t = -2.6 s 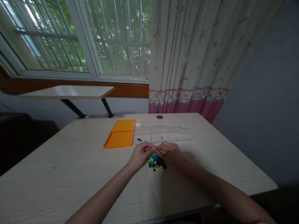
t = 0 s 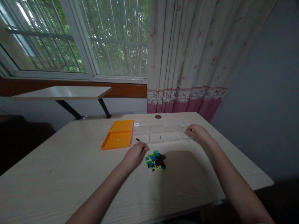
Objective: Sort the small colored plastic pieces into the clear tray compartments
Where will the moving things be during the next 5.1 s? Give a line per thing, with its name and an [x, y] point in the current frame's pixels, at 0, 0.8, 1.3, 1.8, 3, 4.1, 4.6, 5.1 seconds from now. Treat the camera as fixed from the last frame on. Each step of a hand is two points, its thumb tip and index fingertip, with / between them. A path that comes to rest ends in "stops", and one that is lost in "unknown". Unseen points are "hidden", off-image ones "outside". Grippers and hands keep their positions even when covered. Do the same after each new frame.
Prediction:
thin blue plastic piece: [149, 149] [154, 149] [155, 150] [165, 135] [162, 139] stops
tiny green plastic piece: hidden hidden hidden hidden [154, 147] [165, 138] [173, 135] [173, 135]
left hand: [147, 148]/[147, 151] [152, 149]/[153, 151] [152, 149]/[153, 149] [146, 150]/[148, 151] [154, 147]/[154, 150] [146, 152]/[146, 154] stops
right hand: [187, 132]/[186, 132] [156, 153]/[155, 152] [158, 151]/[157, 151] [167, 137]/[166, 137] [156, 150]/[154, 147] [167, 139]/[165, 138] [176, 134]/[174, 132] [162, 164]/[158, 160]

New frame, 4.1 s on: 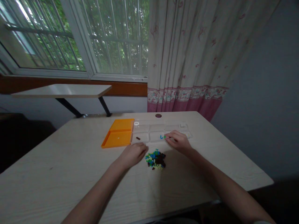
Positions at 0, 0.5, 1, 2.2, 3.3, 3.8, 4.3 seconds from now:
tiny green plastic piece: [165, 137] [173, 134] stops
dark brown plastic piece: hidden hidden hidden [154, 152] [137, 133] [138, 138] [138, 138]
left hand: [146, 150]/[146, 153] [146, 150]/[146, 153] [148, 151]/[147, 153] [152, 154]/[154, 153] [137, 136]/[137, 135] [134, 137]/[132, 138] [150, 150]/[152, 150]
right hand: [167, 138]/[165, 136] [176, 133]/[174, 131] [162, 162]/[158, 158] [157, 155]/[158, 152] [158, 172]/[156, 170] [159, 171]/[156, 169] [158, 151]/[157, 152]

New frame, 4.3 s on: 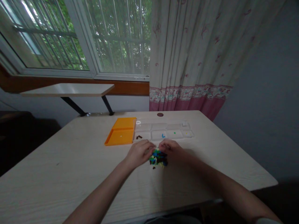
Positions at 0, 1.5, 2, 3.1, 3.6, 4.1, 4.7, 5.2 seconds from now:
small white plastic piece: [157, 148] [147, 137] [121, 133] [121, 136] stops
small blue plastic piece: hidden hidden hidden [155, 155] [157, 150] [157, 147] [167, 135] [168, 132]
left hand: [152, 148]/[154, 148] [146, 140]/[146, 138] [124, 133]/[120, 134] [149, 153]/[153, 153] [155, 152]/[157, 150] [154, 148]/[156, 147] [151, 151]/[153, 154] [152, 152]/[153, 155]
right hand: [160, 149]/[160, 151] [161, 146]/[161, 149] [161, 147]/[161, 149] [158, 156]/[155, 154] [157, 149]/[159, 149] [159, 148]/[159, 146] [168, 136]/[167, 135] [168, 134]/[168, 133]

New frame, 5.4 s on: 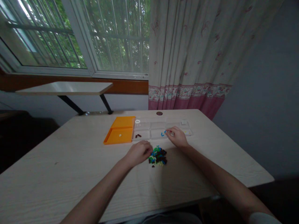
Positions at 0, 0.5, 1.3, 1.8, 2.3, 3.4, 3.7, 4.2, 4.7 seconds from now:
long green plastic piece: hidden [155, 148] [155, 146] [162, 135] [164, 135] [174, 130] stops
small pale yellow plastic piece: hidden hidden hidden hidden hidden hidden [156, 144] [156, 145] [163, 140]
left hand: [151, 150]/[151, 153] [153, 149]/[153, 150] [153, 147]/[154, 147] [148, 146]/[150, 145] [147, 150]/[149, 152] [150, 148]/[151, 150] [156, 144]/[155, 147] [157, 146]/[156, 148] [151, 146]/[151, 148]
right hand: [167, 132]/[166, 131] [158, 147]/[157, 146] [159, 148]/[157, 144] [165, 138]/[163, 136] [167, 136]/[165, 134] [175, 131]/[173, 130] [159, 145]/[158, 144] [157, 147]/[157, 147] [164, 141]/[163, 141]

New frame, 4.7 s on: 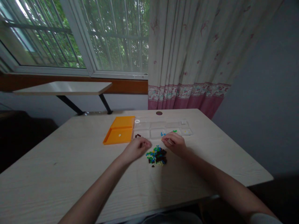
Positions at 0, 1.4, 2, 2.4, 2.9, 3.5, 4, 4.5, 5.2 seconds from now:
small pale yellow plastic piece: [163, 139] [185, 129] [185, 131] [185, 131] [185, 131] hidden hidden hidden hidden
small green plastic piece: hidden hidden hidden [155, 148] [156, 149] [167, 136] [168, 134] [177, 130] hidden
left hand: [150, 145]/[150, 148] [146, 150]/[147, 153] [147, 149]/[149, 152] [154, 149]/[154, 149] [156, 150]/[154, 149] [150, 152]/[151, 154] [148, 151]/[150, 153] [150, 149]/[150, 152] [149, 148]/[151, 149]
right hand: [164, 140]/[162, 141] [187, 128]/[185, 129] [162, 148]/[160, 149] [159, 149]/[157, 148] [159, 149]/[157, 150] [169, 136]/[167, 136] [170, 134]/[169, 135] [180, 130]/[178, 130] [168, 139]/[166, 140]

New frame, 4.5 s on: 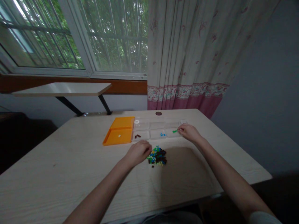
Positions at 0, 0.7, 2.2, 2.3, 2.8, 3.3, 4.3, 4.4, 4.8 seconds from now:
small green plastic piece: hidden hidden [163, 137] [163, 136] [177, 127] [177, 130] stops
bright green plastic piece: hidden hidden hidden hidden hidden hidden [160, 139] [163, 136] [165, 134]
left hand: [150, 149]/[150, 152] [148, 148]/[150, 150] [153, 148]/[155, 149] [153, 148]/[154, 149] [152, 148]/[153, 149] [150, 147]/[151, 148] [154, 146]/[157, 143] [153, 145]/[158, 144] [155, 147]/[156, 148]
right hand: [179, 130]/[178, 131] [167, 140]/[166, 140] [165, 138]/[162, 136] [164, 138]/[162, 136] [179, 128]/[177, 127] [179, 129]/[177, 129] [163, 141]/[161, 139] [165, 138]/[163, 136] [168, 135]/[166, 134]

